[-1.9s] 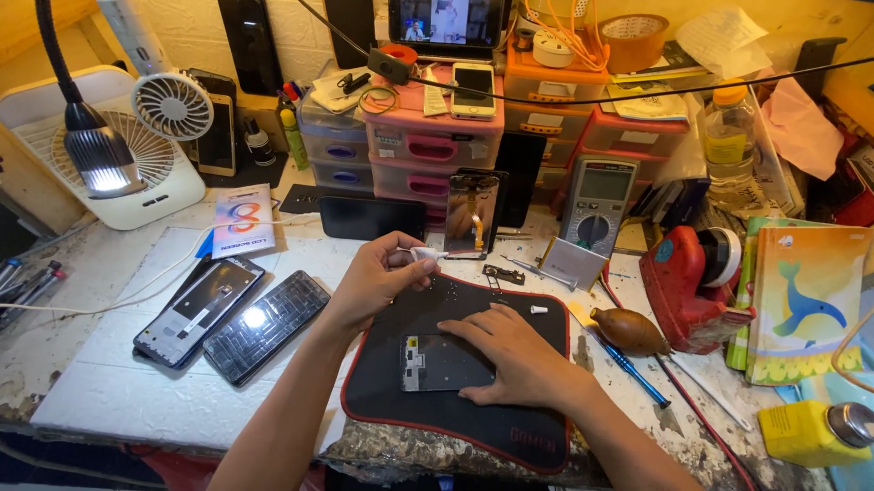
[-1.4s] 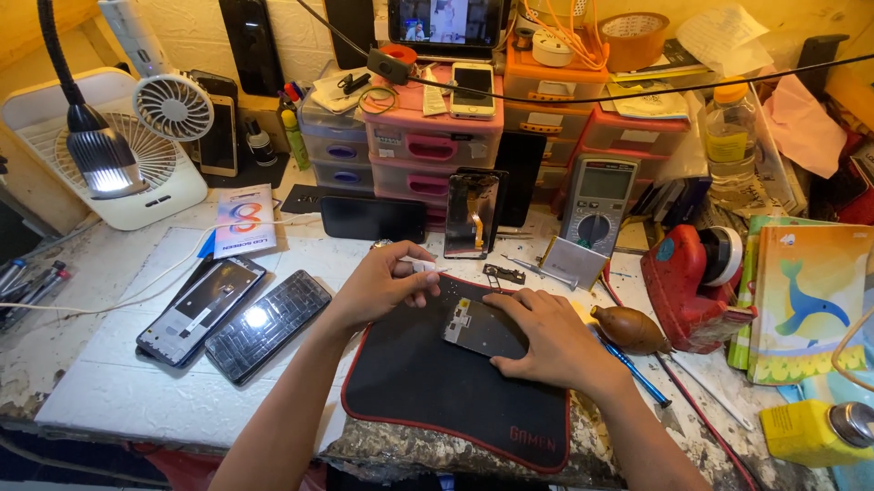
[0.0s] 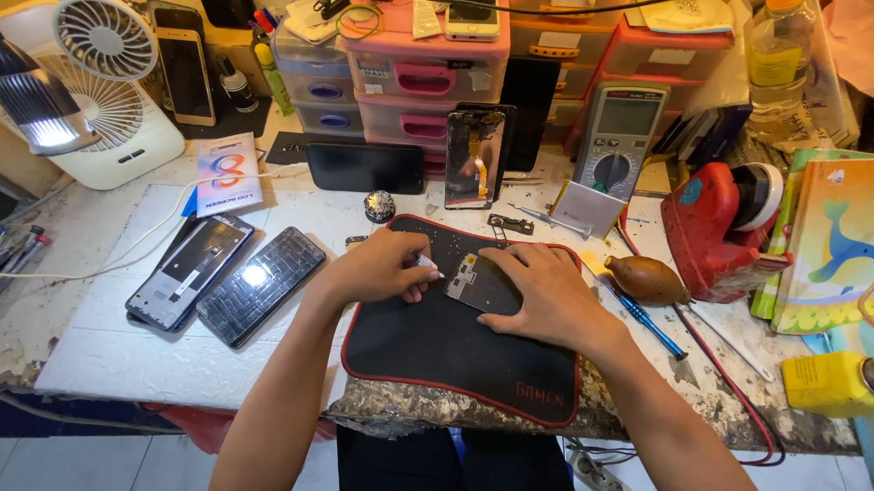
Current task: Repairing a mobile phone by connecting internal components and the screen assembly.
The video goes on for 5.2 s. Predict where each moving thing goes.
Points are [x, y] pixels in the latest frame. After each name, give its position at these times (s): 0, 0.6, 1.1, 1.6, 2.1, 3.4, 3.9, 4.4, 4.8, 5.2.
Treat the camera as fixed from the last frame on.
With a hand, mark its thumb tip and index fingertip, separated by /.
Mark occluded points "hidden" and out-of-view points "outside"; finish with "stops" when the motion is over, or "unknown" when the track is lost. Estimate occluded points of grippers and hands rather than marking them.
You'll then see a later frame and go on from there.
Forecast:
small white glue tube: [425, 263] [430, 266] [432, 266] [431, 267] [431, 267] [429, 217] [458, 238] [467, 244] stops
white glue tube cap: hidden hidden hidden hidden hidden [543, 259] [515, 257] stops
dark grey phone midframe: [490, 286] [490, 289] [491, 289] [490, 288] [490, 289] [504, 307] stops
left hand: [435, 277]/[425, 278] [437, 275]/[435, 276] [436, 275]/[435, 275] [436, 275]/[437, 275] [436, 274]/[439, 276] [437, 220]/[447, 218] [460, 241]/[474, 233] [468, 246]/[482, 241] stops
right hand: [483, 322]/[485, 253] [478, 316]/[478, 255] [478, 318]/[478, 258] [478, 318]/[478, 258] [478, 316]/[478, 256] [546, 266]/[543, 256] [503, 257]/[504, 250] stops

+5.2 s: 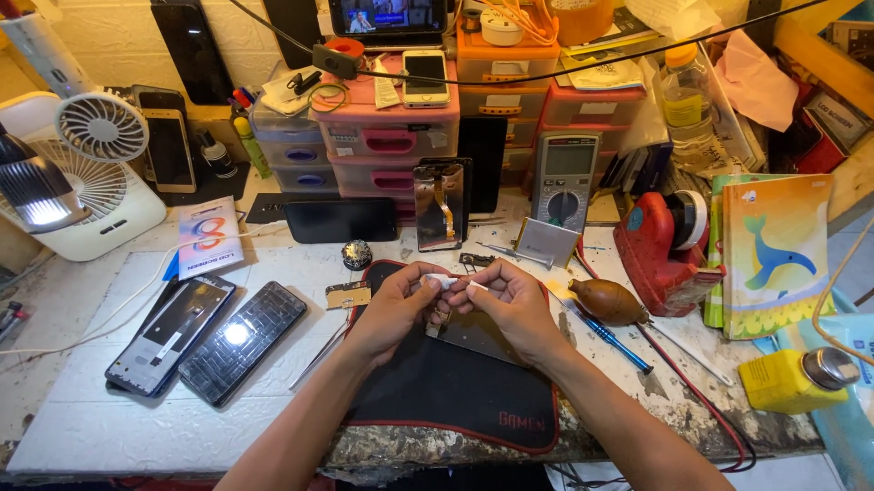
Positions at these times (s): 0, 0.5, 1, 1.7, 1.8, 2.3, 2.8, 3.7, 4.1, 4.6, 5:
small white glue tube: [437, 281] [435, 281] [435, 281] [436, 282] [435, 282] [436, 281] [435, 280] [435, 281] [447, 290] stops
left hand: [437, 281]/[450, 276] [435, 281]/[448, 275] [435, 282]/[448, 276] [436, 281]/[449, 276] [436, 281]/[450, 276] [435, 279]/[449, 275] [434, 280]/[448, 275] [434, 283]/[447, 273] [456, 297]/[464, 285] [459, 303]/[466, 290] [452, 301]/[458, 290]
right hand: [467, 289]/[468, 281] [467, 289]/[466, 282] [467, 290]/[468, 282] [467, 289]/[468, 281] [467, 288]/[468, 281] [466, 288]/[467, 282] [468, 286]/[465, 280] [463, 297]/[460, 286] [470, 283]/[471, 298] [469, 294]/[469, 307] [488, 283]/[470, 319]

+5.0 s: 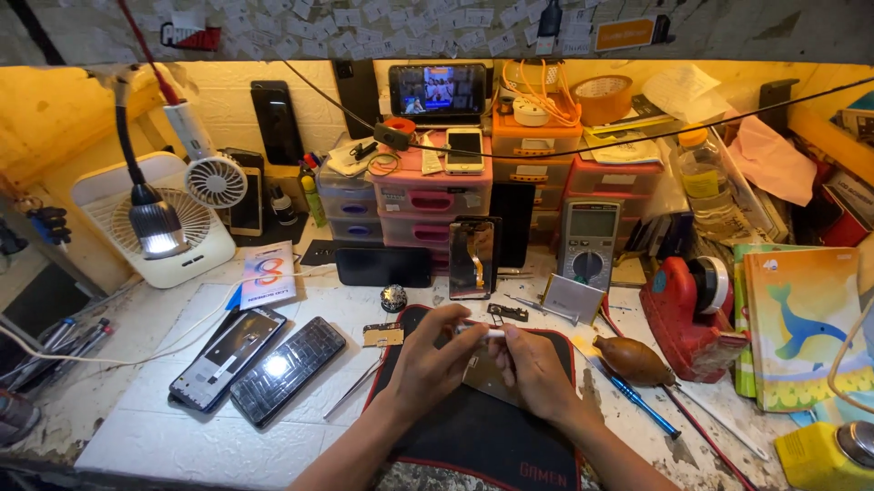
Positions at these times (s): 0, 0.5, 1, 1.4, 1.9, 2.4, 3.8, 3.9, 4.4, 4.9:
small white glue tube: [471, 329] [377, 162] [384, 161] [388, 160] stops
white glue tube cap: [496, 333] [400, 161] hidden hidden hidden hidden hidden hidden hidden hidden
dark grey phone midframe: [493, 375] [493, 375] [493, 375] [493, 375] [494, 370] [490, 371] [376, 265] [382, 266] [388, 278] [383, 277]
left hand: [476, 339]/[482, 328] [394, 171]/[391, 155] [385, 160]/[396, 167] [417, 159]/[403, 163] [425, 282]/[426, 283] [403, 268]/[407, 267] [339, 237]/[389, 238] [345, 240]/[386, 239] [349, 256]/[390, 248] [343, 251]/[380, 246]
right hand: [511, 327]/[493, 361] [518, 335]/[506, 351] [527, 334]/[510, 351] [520, 330]/[506, 346] [476, 372]/[488, 326] [491, 402]/[478, 318] [504, 325]/[499, 315] [505, 325]/[500, 318] [496, 326]/[490, 320] [464, 289]/[496, 261]

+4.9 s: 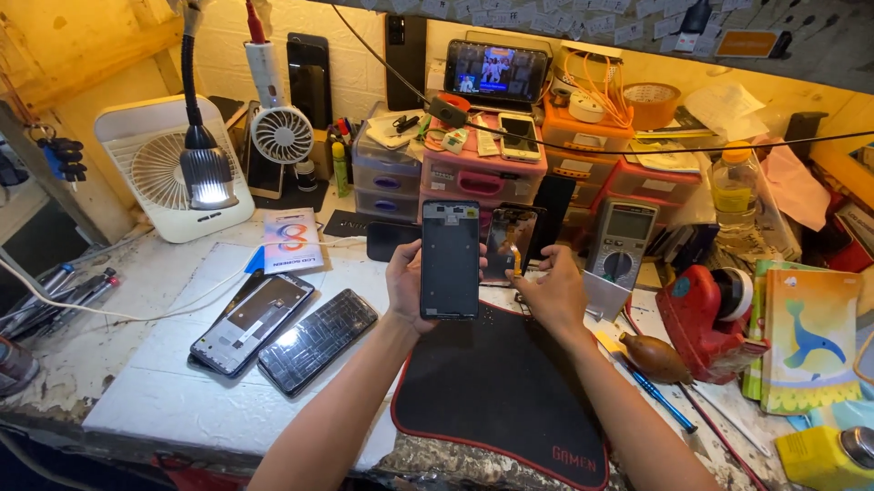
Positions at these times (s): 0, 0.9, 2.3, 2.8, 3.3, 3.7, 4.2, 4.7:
dark grey phone midframe: [449, 259] [476, 270] [475, 252] [455, 244] [425, 237] [430, 246] [463, 262] [481, 259]
phone screen with silver back and orange flex cable: [508, 245] [516, 242] hidden hidden hidden [523, 390] [525, 406] [525, 406]
left hand: [425, 230]/[460, 228] [452, 241]/[481, 239] [449, 231]/[468, 237] [434, 223]/[452, 224] [396, 218]/[422, 217] [400, 228]/[453, 224] [443, 243]/[473, 237] [500, 282]/[447, 228]
right hand: [512, 278]/[545, 254] [503, 263]/[535, 250] unknown

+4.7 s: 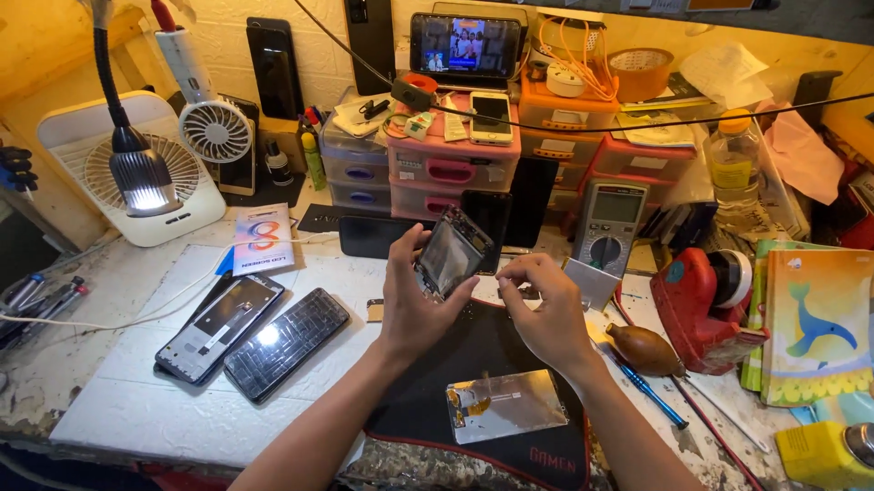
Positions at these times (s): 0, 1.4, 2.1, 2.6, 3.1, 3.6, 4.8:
dark grey phone midframe: [451, 255] [501, 306] [456, 249] [421, 254] [423, 251] [412, 249] [437, 276]
phone screen with silver back and orange flex cable: [507, 406] [507, 406] [507, 406] [505, 408] [507, 403] [531, 254] hidden
left hand: [473, 278]/[412, 223] [506, 326]/[505, 286] [468, 279]/[443, 237] [433, 241]/[422, 227] [415, 238]/[435, 238] [397, 232]/[422, 231] [426, 262]/[449, 265]
right hand: [499, 283]/[495, 281] [484, 261]/[482, 261] [528, 255]/[523, 241] [552, 444]/[533, 363] [522, 450]/[515, 388] [541, 260]/[520, 223] [526, 255]/[515, 247]

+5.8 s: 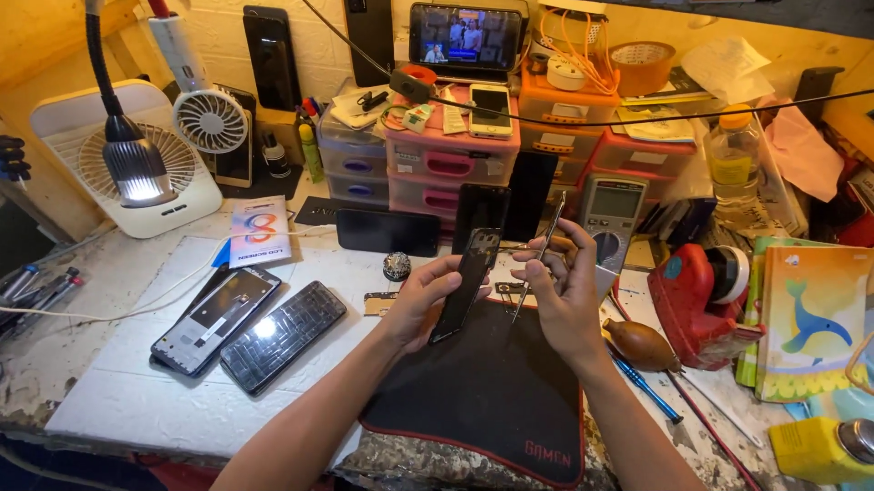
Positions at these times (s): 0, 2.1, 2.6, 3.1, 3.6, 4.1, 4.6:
dark grey phone midframe: [464, 285] hidden hidden [471, 252] [467, 278] [462, 270] [455, 263]
phone screen with silver back and orange flex cable: [538, 255] hidden hidden hidden [536, 239] [526, 244] [506, 255]

